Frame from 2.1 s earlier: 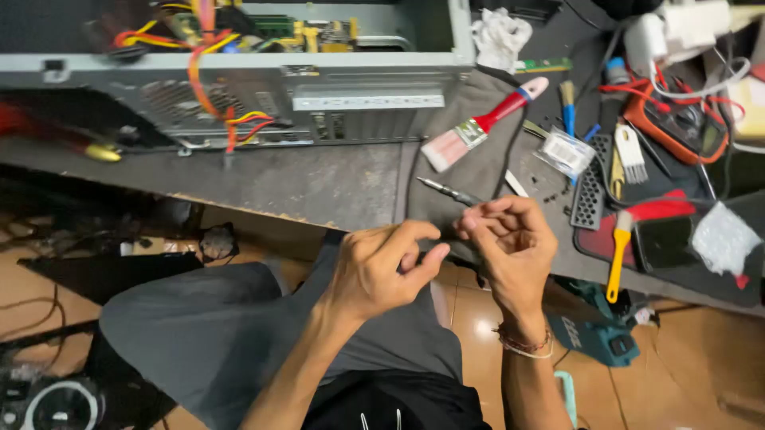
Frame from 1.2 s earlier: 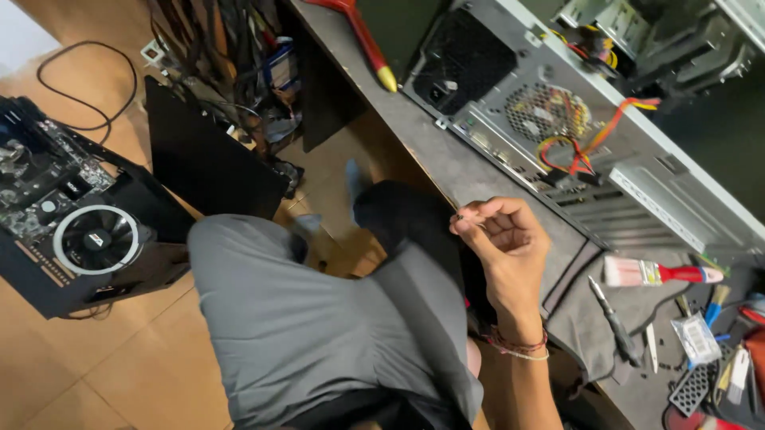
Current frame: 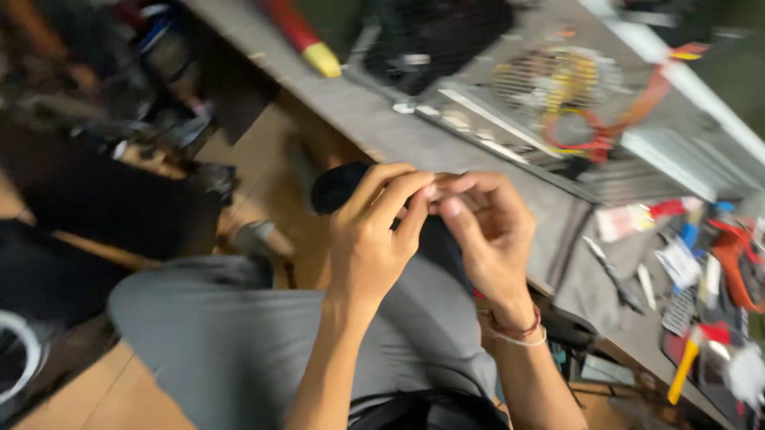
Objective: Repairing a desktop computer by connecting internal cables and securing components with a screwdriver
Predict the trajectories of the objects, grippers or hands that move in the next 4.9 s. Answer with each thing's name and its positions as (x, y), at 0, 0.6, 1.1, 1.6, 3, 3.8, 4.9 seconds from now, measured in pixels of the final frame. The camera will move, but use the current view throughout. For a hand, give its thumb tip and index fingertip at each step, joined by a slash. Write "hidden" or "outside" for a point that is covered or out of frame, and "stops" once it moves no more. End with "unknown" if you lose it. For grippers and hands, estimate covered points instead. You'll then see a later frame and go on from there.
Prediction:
gray precision screwdriver: (614, 277) (629, 271) (540, 249) (402, 210) (341, 167) (321, 168) (316, 164)
small screw: hidden hidden (502, 199) hidden (336, 80) (319, 95) (318, 92)
left hand: (433, 184)/(440, 182) (603, 252)/(616, 253) (496, 202)/(506, 200) (348, 181)/(357, 169) (357, 214)/(304, 168) (328, 222)/(311, 189) (321, 213)/(309, 185)
right hand: (448, 198)/(453, 183) (636, 281)/(645, 266) (570, 261)/(552, 240) (414, 221)/(399, 204) (341, 159)/(336, 156) (335, 111)/(322, 105) (326, 124)/(327, 116)

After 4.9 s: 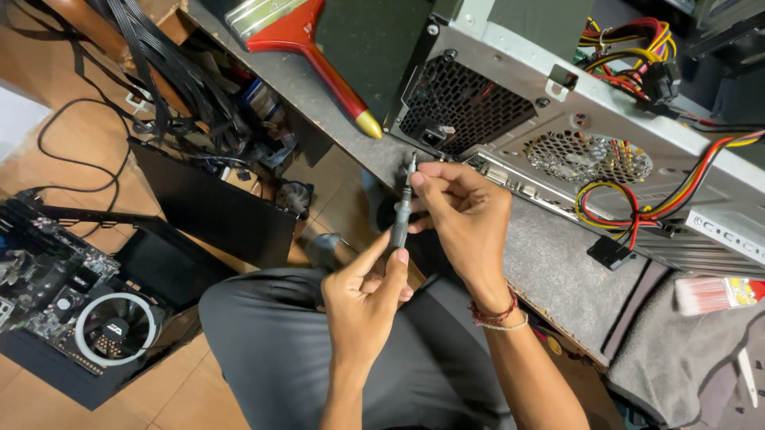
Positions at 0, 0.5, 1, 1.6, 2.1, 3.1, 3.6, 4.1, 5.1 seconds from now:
gray precision screwdriver: (403, 213) (406, 210) (404, 210) (396, 218) (395, 215) (388, 207) stops
left hand: (404, 260)/(395, 231) (406, 254)/(398, 227) (403, 252)/(399, 223) (401, 247)/(391, 218) (399, 239)/(410, 240) (372, 222)/(396, 239) (394, 229)/(379, 225) (394, 224)/(391, 235) (403, 219)/(386, 222)

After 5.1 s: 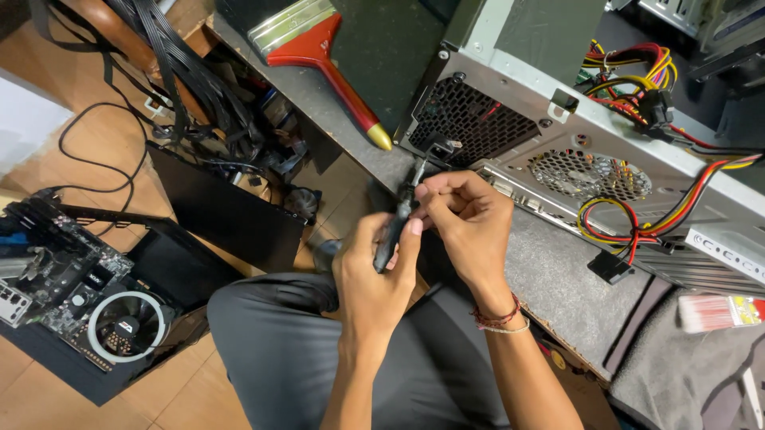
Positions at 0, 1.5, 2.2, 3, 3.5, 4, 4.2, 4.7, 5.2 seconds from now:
gray precision screwdriver: (399, 217) (401, 219) (398, 221) (398, 220) (396, 222) (399, 220) (395, 223) (401, 246) (412, 208)
left hand: (416, 225)/(398, 227) (405, 232)/(406, 257) (402, 236)/(393, 225) (403, 229)/(392, 226) (404, 222)/(395, 225) (401, 225)/(400, 234) (398, 230)/(392, 234) (398, 258)/(394, 255) (410, 217)/(406, 218)
right hand: (422, 190)/(427, 187) (423, 193)/(425, 192) (421, 196)/(423, 195) (423, 197)/(425, 193) (422, 196)/(424, 195) (423, 195)/(425, 194) (427, 196)/(429, 195) (479, 244)/(498, 250) (471, 238)/(498, 244)

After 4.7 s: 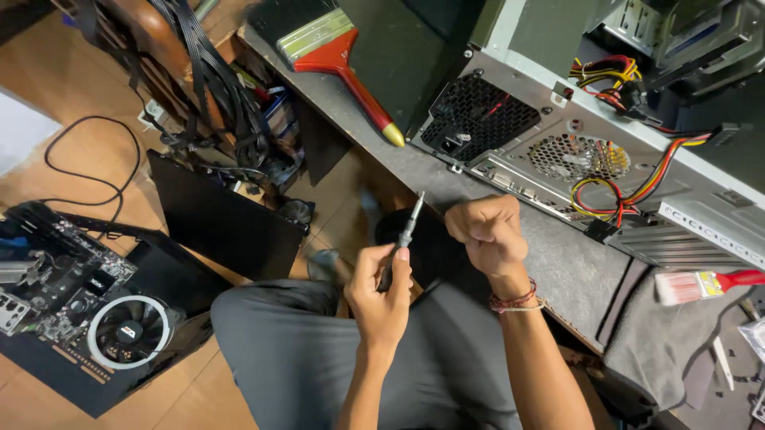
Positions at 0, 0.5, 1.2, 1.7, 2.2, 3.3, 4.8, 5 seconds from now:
gray precision screwdriver: (404, 240) (414, 205) (411, 205) (411, 205) (412, 206) (412, 201) (405, 196) (407, 195)
left hand: (402, 251)/(397, 249) (413, 212)/(408, 214) (416, 212)/(409, 214) (416, 211)/(410, 215) (416, 210)/(411, 212) (420, 201)/(409, 202) (419, 197)/(396, 206) (415, 198)/(399, 203)
right hand: (475, 234)/(491, 240) (468, 228)/(491, 234) (461, 227)/(485, 235) (459, 229)/(482, 237) (461, 229)/(483, 238) (455, 220)/(477, 232) stops

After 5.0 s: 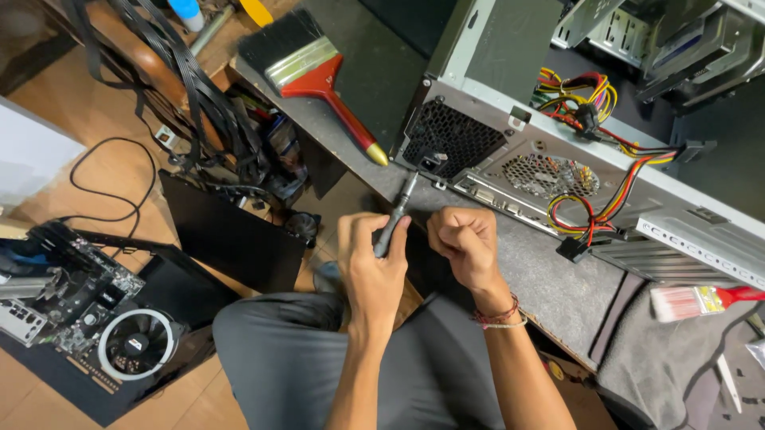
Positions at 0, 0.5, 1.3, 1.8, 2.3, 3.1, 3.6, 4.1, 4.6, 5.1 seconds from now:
gray precision screwdriver: (396, 214) (398, 208) (392, 200) (392, 204) (390, 206) (390, 219) (393, 226) (388, 221) (388, 226) (384, 226)
small screw: (417, 170) (418, 170) (413, 164) (415, 164) (412, 170) (408, 176) (408, 179) (408, 180) (409, 179) (405, 185)
left hand: (404, 217)/(388, 222) (401, 218)/(386, 225) (392, 203)/(394, 226) (397, 216)/(384, 213) (386, 210)/(395, 230) (396, 230)/(381, 235) (377, 221)/(395, 233) (390, 232)/(382, 225) (374, 225)/(396, 235) (393, 234)/(384, 239)
right hand: (441, 235)/(465, 248) (442, 237)/(465, 250) (433, 241)/(454, 257) (454, 119)/(482, 41) (461, 120)/(468, 57) (461, 136)/(463, 73) (463, 138)/(465, 72) (480, 223)/(497, 195) (491, 218)/(505, 188) (505, 172)/(526, 133)

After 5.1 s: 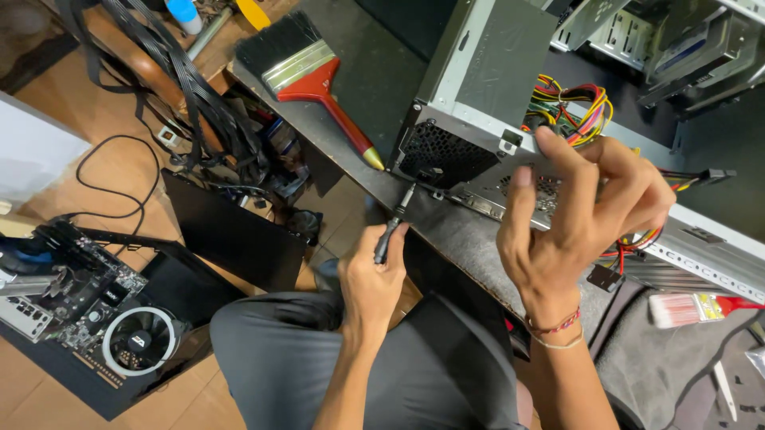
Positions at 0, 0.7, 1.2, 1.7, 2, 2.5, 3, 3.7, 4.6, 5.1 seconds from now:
left hand: (403, 231)/(393, 236) (388, 222)/(404, 245) (380, 221)/(404, 236) (395, 225)/(389, 227) (391, 230)/(377, 229) (389, 215)/(395, 243) (400, 226)/(388, 241) (387, 208)/(408, 236) (404, 224)/(391, 228) (382, 213)/(399, 235)
right hand: (519, 173)/(542, 133) (516, 174)/(541, 137) (518, 175)/(537, 134) (505, 178)/(532, 134) (504, 179)/(533, 134) (505, 179)/(535, 137) (502, 180)/(534, 133) (505, 178)/(539, 134) (414, 279)/(427, 263) (419, 267)/(426, 254)

